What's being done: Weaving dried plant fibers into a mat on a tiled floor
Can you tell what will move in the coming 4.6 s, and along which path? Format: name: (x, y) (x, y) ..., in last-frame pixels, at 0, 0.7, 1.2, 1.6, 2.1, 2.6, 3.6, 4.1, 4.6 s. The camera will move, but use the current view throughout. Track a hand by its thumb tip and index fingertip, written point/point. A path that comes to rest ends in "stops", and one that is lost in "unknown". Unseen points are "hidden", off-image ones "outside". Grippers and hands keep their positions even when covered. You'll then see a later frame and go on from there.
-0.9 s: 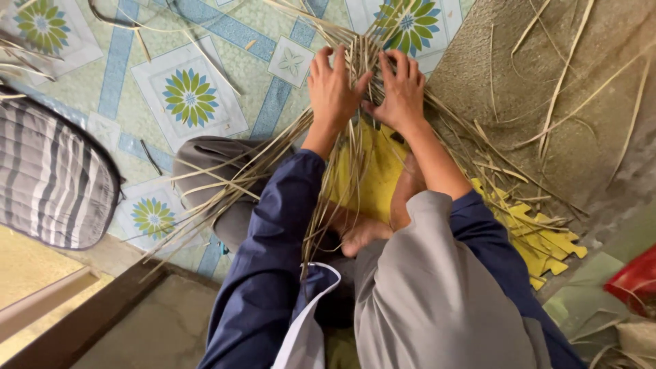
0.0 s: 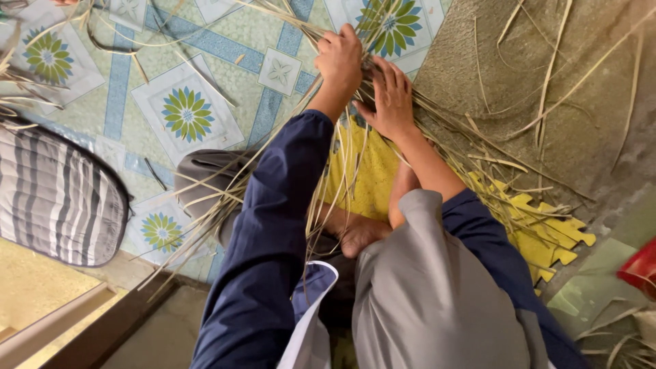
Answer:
woven bundle of dried plant fibers: (363, 68) (350, 65) (345, 67) (345, 62) (349, 55) (357, 61) (366, 57) stops
left hand: (347, 53)/(341, 42) (336, 96)/(326, 64) (328, 88)/(325, 75) (334, 80)/(322, 71) (343, 77)/(334, 65) (346, 84)/(340, 73) (344, 63)/(340, 60) (357, 78)/(339, 63) (341, 53)/(354, 40)
right hand: (353, 100)/(367, 66) (357, 98)/(363, 65) (358, 85)/(337, 68) (355, 66)/(350, 65) (367, 78)/(358, 28) (369, 83)/(367, 80) (372, 82)/(371, 75) (384, 67)/(381, 60) (381, 54)/(381, 53)

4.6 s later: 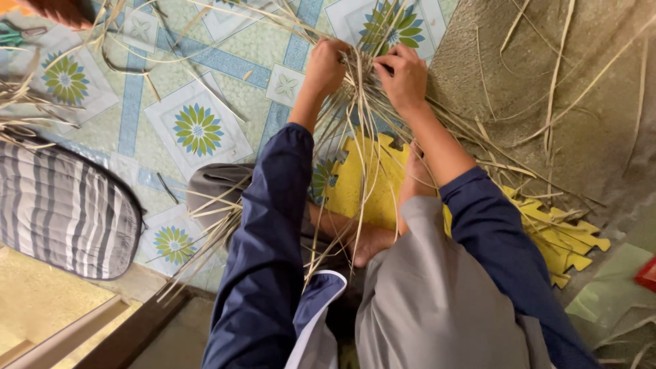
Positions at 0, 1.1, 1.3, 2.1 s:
left hand: (338, 63)/(350, 50) (346, 58)/(351, 42) (357, 59)/(352, 52) (303, 116)/(307, 109)
right hand: (376, 63)/(376, 62) (367, 54)/(356, 36) (377, 62)/(357, 36) (392, 52)/(370, 44)

